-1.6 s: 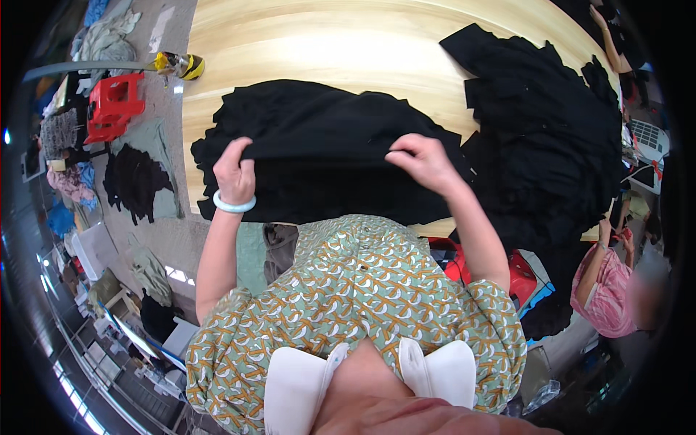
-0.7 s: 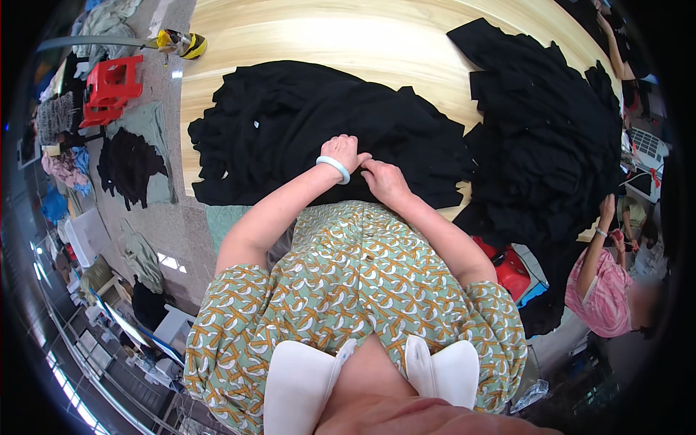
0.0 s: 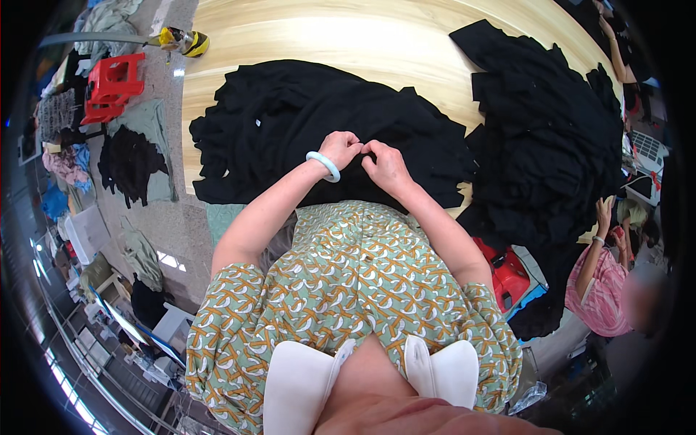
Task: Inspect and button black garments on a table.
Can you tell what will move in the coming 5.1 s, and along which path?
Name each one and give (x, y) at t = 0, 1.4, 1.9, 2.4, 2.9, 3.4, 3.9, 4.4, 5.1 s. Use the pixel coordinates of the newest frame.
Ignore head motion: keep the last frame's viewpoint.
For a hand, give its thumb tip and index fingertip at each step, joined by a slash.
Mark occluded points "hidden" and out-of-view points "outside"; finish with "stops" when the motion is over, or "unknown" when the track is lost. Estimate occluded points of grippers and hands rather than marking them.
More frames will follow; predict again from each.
left hand: (359, 146)/(355, 146) (352, 144)/(350, 142) (355, 142)/(351, 144) (355, 143)/(350, 144) (352, 146)/(351, 142) (340, 143)/(336, 142) (335, 148)/(336, 145) (340, 146)/(332, 137) (348, 129)/(344, 136)
right hand: (369, 156)/(368, 151) (366, 147)/(364, 142) (366, 149)/(366, 144) (365, 147)/(363, 142) (364, 145)/(363, 141) (358, 141)/(359, 141) (347, 149)/(348, 144) (355, 160)/(356, 154) (363, 149)/(359, 144)

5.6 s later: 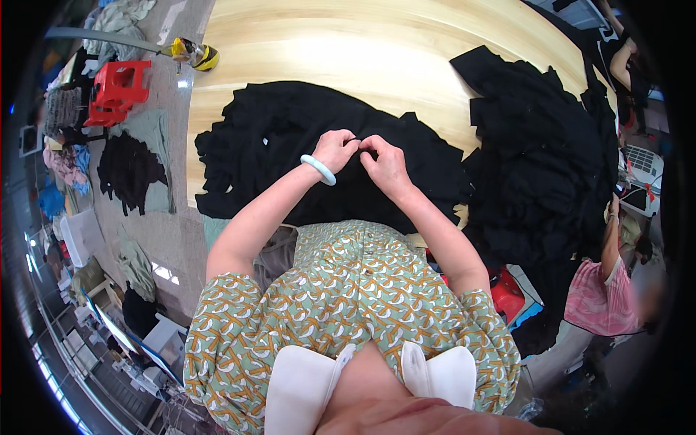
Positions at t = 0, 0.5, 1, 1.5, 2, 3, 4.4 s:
left hand: (357, 142)/(352, 144) (357, 149)/(353, 146) (352, 149)/(351, 147) (324, 170)/(323, 169) (350, 171)/(352, 160) (359, 152)/(349, 159) (360, 164)/(352, 167)
right hand: (365, 153)/(363, 146) (366, 149)/(366, 146) (368, 150)/(365, 145) (352, 175)/(354, 166) (360, 184)/(359, 180) (366, 162)/(365, 158) (371, 164)/(370, 150)

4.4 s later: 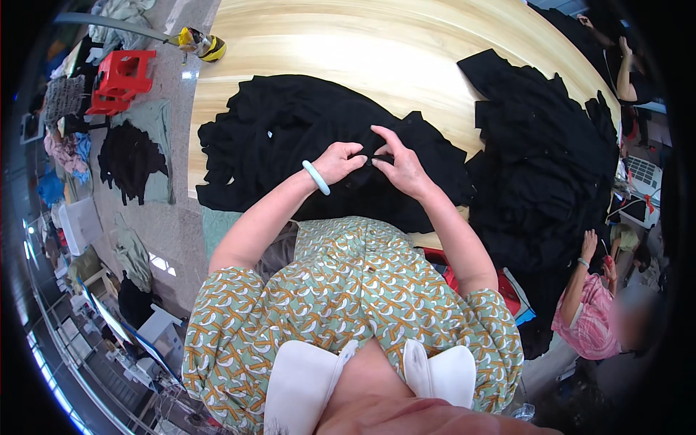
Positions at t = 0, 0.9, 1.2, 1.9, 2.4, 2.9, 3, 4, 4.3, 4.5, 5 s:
black garment: (335, 144) (308, 101) hidden hidden hidden hidden hidden hidden hidden hidden hidden
black garment: hidden (375, 137) (375, 137) (345, 146) (335, 148) (328, 143) (328, 142) (341, 152) (342, 156) (340, 153) (340, 151)
left hand: (364, 160)/(356, 163) (288, 39)/(284, 37) unknown
right hand: (375, 161)/(375, 147) (446, 147)/(443, 142) (413, 168)/(415, 167) (386, 181)/(387, 176) (392, 168)/(387, 166) (390, 166)/(387, 161) (389, 165)/(386, 159) (379, 162)/(380, 162) (366, 175)/(366, 168) (372, 184)/(374, 178) (385, 177)/(384, 173)

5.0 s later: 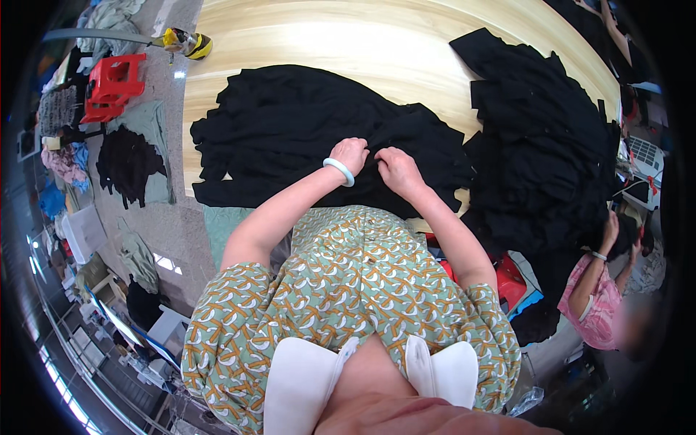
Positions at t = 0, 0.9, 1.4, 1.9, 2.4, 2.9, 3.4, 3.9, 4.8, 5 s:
left hand: (367, 151)/(362, 146) (373, 136)/(365, 134) (372, 137)/(368, 136) (356, 152)/(359, 146) (376, 150)/(363, 141) (370, 135)/(361, 138) (376, 130)/(372, 133) (374, 134)/(368, 136) (376, 143)/(373, 141) (373, 145)/(374, 142)
right hand: (381, 162)/(380, 158) (383, 135)/(380, 129) (383, 138)/(382, 133) (371, 150)/(372, 144) (378, 165)/(379, 159) (381, 151)/(381, 148) (385, 141)/(384, 136) (383, 142)/(383, 139) (388, 146)/(390, 144) (389, 148)/(388, 143)

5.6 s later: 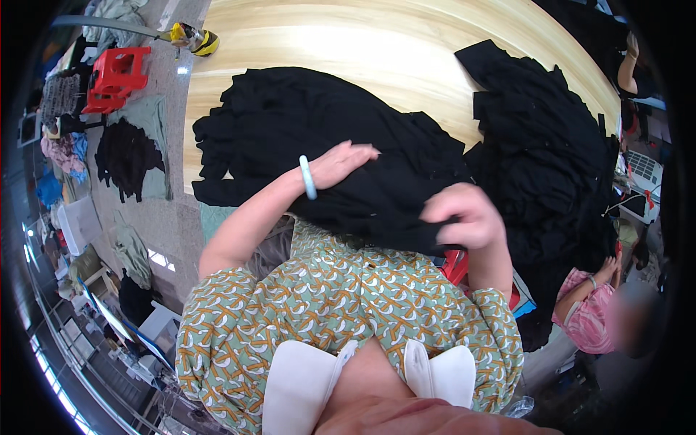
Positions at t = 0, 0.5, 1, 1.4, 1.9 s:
black garment: (343, 158) (328, 160) hidden hidden hidden
left hand: (366, 155)/(373, 161) (297, 212)/(306, 201) unknown
right hand: (439, 231)/(428, 215) (440, 156)/(440, 147) (453, 157)/(454, 152) (417, 168)/(425, 156) (462, 131)/(460, 118)

